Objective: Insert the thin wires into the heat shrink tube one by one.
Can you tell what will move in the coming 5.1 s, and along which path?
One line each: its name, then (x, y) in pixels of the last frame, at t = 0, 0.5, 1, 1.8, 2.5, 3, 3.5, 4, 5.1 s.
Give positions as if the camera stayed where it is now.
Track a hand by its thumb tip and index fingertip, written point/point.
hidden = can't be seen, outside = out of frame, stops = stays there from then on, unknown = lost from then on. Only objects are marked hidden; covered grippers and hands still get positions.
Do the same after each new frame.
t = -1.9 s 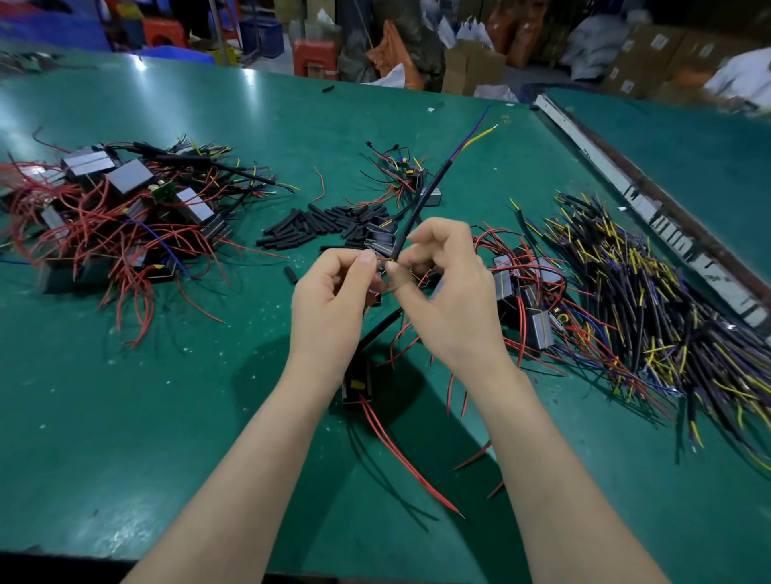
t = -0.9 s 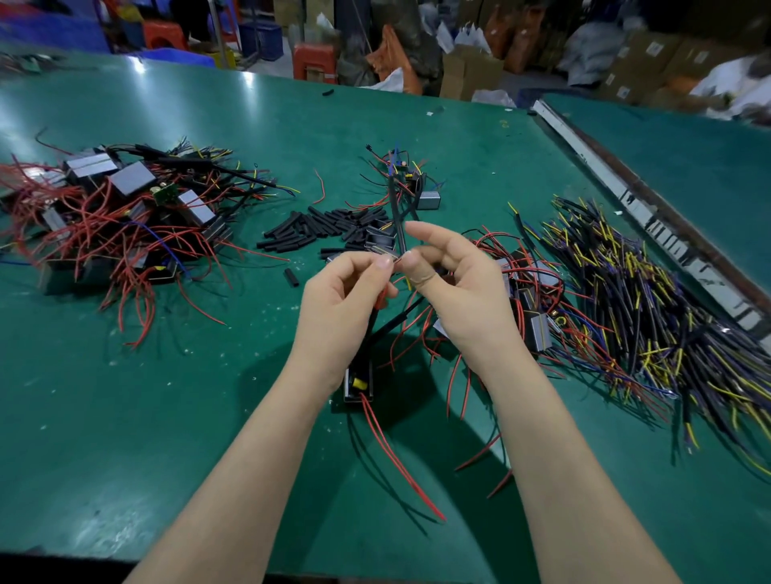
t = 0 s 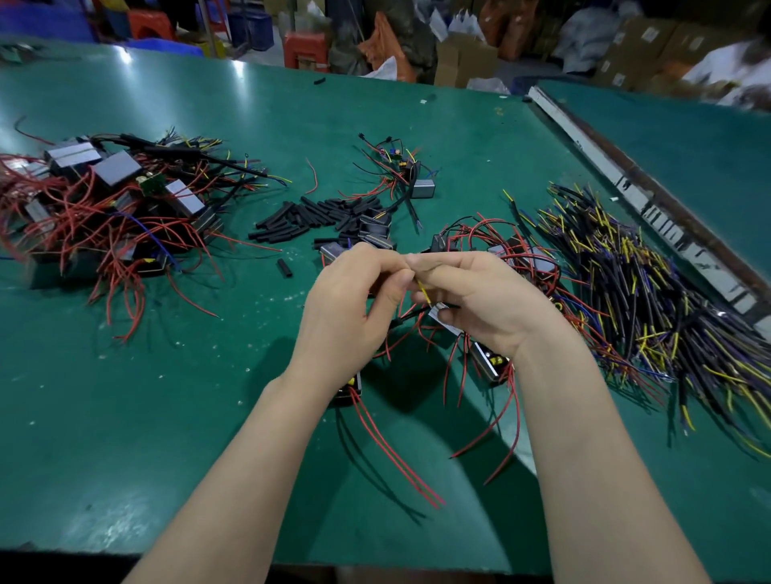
black sleeved cable with yellow and blue wires: (416, 279) (437, 199) (470, 228) (471, 225) (476, 223) (444, 257) (457, 265) (462, 249) (470, 238)
metal-cased driver module with red wires: (348, 388) (353, 383) (351, 374) (366, 385) hidden hidden hidden hidden hidden
left hand: (400, 266)/(403, 271) (381, 255)/(387, 269) (376, 245)/(383, 252) (375, 238)/(394, 258) (415, 270)/(416, 270) (366, 238)/(368, 246) (378, 251)/(387, 261) (377, 246)/(385, 251) (392, 266)/(393, 256)
right hand: (402, 263)/(394, 271) (400, 250)/(389, 232) (403, 230)/(407, 224) (425, 241)/(439, 208) (421, 227)/(435, 222) (394, 247)/(404, 246) (391, 255)/(388, 258) (395, 253)/(389, 251) (407, 234)/(390, 251)

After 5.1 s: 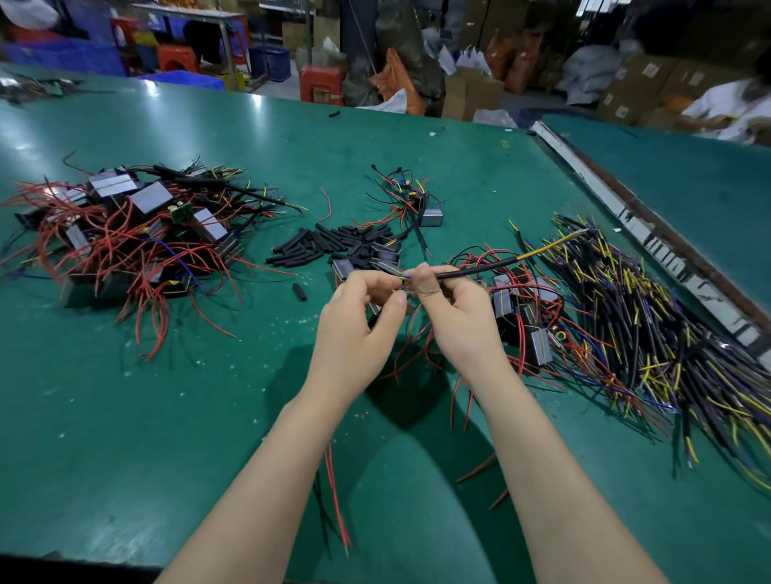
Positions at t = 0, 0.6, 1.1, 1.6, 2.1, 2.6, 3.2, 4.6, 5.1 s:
black sleeved cable with yellow and blue wires: (476, 270) (473, 269) (466, 265) (446, 274) (469, 268) (464, 263) (470, 256) stops
metal-cased driver module with red wires: hidden (350, 391) (345, 397) (346, 397) (347, 397) (347, 391) (350, 393) hidden (342, 407)
left hand: (402, 294)/(403, 285) (398, 285)/(400, 275) (379, 284)/(394, 272) (380, 287)/(386, 286) (385, 281)/(384, 263) (392, 284)/(382, 279) (393, 279)/(398, 281) (402, 292)/(402, 298) (390, 285)/(397, 289)
right hand: (417, 265)/(400, 279) (413, 270)/(394, 279) (407, 271)/(399, 285) (393, 286)/(396, 287) (408, 269)/(401, 274) (408, 265)/(388, 275) (416, 259)/(398, 289) (419, 260)/(401, 290) (408, 266)/(400, 282)

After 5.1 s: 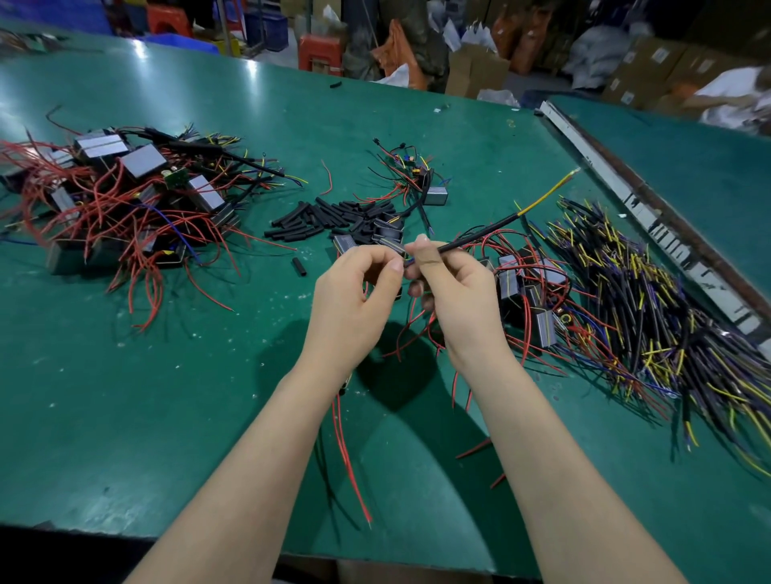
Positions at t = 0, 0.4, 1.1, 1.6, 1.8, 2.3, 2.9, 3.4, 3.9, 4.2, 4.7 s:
black sleeved cable with yellow and blue wires: (479, 235) (482, 253) (468, 246) (477, 244) (485, 236) (471, 229) (462, 228) (458, 225) (458, 219) (462, 223) (457, 254)
metal-cased driver module with red wires: (345, 383) (345, 383) (346, 382) (348, 382) (350, 381) (355, 377) (358, 371) (364, 372) (358, 372) (359, 371) (363, 385)
left hand: (396, 259)/(404, 264) (403, 269)/(405, 273) (401, 262)/(409, 266) (396, 263)/(405, 267) (401, 268)/(406, 269) (409, 260)/(418, 265) (383, 246)/(390, 245) (385, 248)/(390, 250) (386, 250)/(394, 250) (389, 250)/(398, 252) (399, 262)/(395, 265)
right hand: (415, 241)/(407, 257) (411, 257)/(410, 256) (413, 254)/(413, 252) (421, 241)/(401, 253) (428, 231)/(405, 264) (415, 251)/(414, 258) (403, 244)/(400, 258) (403, 253)/(398, 253) (400, 252)/(398, 252) (408, 239)/(400, 259) (414, 251)/(403, 275)

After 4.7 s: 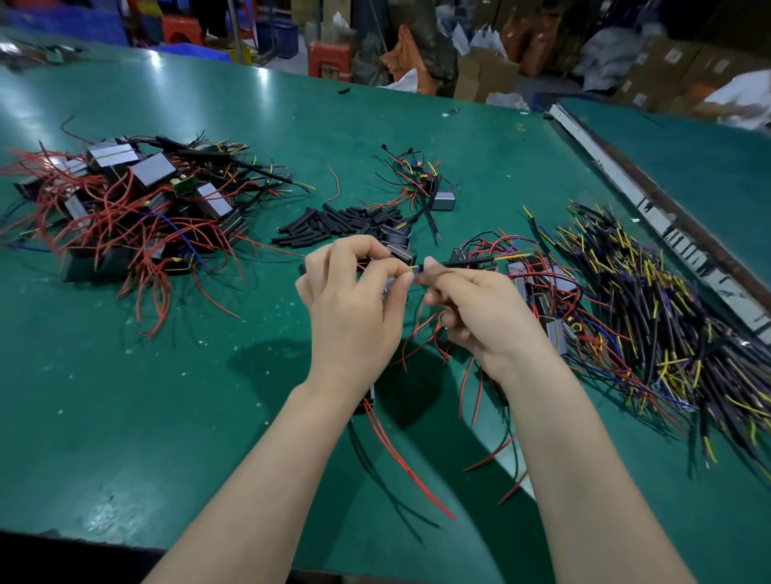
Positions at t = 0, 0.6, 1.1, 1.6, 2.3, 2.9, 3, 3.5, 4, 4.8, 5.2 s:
black sleeved cable with yellow and blue wires: (464, 261) (437, 266) (424, 265) (423, 266) (482, 221) (482, 239) (481, 240) (486, 236) (483, 253) (474, 250) (441, 259)
metal-cased driver module with red wires: (367, 395) (370, 393) hidden hidden (361, 387) (380, 375) (382, 374) (368, 371) (370, 371) (370, 380) (370, 378)
left hand: (404, 269)/(400, 273) (387, 265)/(382, 268) (389, 265)/(386, 271) (387, 266)/(384, 272) (410, 278)/(419, 283) (404, 262)/(416, 265) (404, 262)/(418, 264) (404, 263)/(418, 262) (405, 262)/(415, 264) (401, 266)/(407, 267) (407, 279)/(412, 274)
right hand: (420, 258)/(409, 283) (417, 276)/(393, 282) (427, 271)/(396, 277) (426, 269)/(397, 277) (434, 238)/(426, 237) (445, 239)/(427, 236) (445, 238)/(426, 234) (427, 247)/(424, 235) (419, 263)/(419, 241) (416, 264)/(413, 264) (428, 264)/(414, 271)

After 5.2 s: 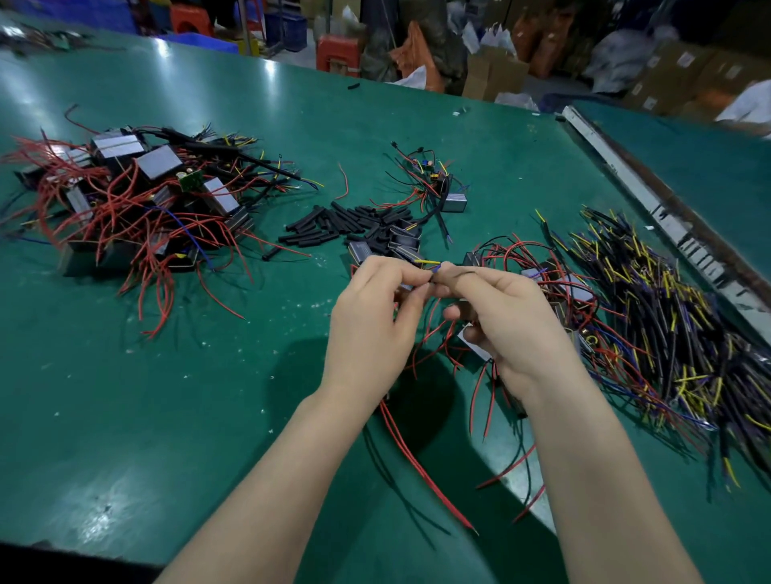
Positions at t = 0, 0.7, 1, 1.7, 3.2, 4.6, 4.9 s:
left hand: (422, 285)/(427, 280) (434, 286)/(417, 265) (440, 291)/(418, 270) (425, 282)/(425, 276) (423, 287)/(422, 284) (423, 303)/(426, 303) (421, 301)/(429, 300)
right hand: (444, 270)/(429, 277) (460, 276)/(443, 281) (452, 279)/(442, 288) (442, 274)/(433, 280) (462, 288)/(437, 288) (445, 276)/(443, 302) (446, 290)/(442, 302)

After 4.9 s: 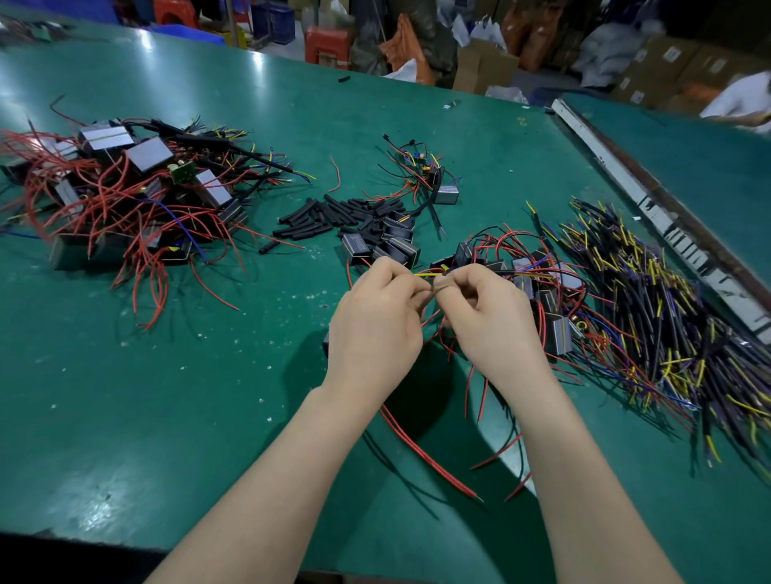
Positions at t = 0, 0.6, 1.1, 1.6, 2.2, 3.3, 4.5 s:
black sleeved cable with yellow and blue wires: (449, 266) (446, 263) (476, 261) (475, 256) (451, 261) (451, 259) (511, 255)
left hand: (416, 289)/(423, 289) (415, 282)/(417, 287) (415, 279)/(419, 288) (417, 275)/(422, 281) (415, 278)/(422, 283) (416, 273)/(418, 280) (440, 285)/(446, 286)
right hand: (440, 278)/(436, 291) (430, 267)/(425, 285) (427, 268)/(410, 286) (426, 267)/(422, 277) (424, 268)/(424, 280) (454, 261)/(438, 270) (478, 235)/(464, 248)

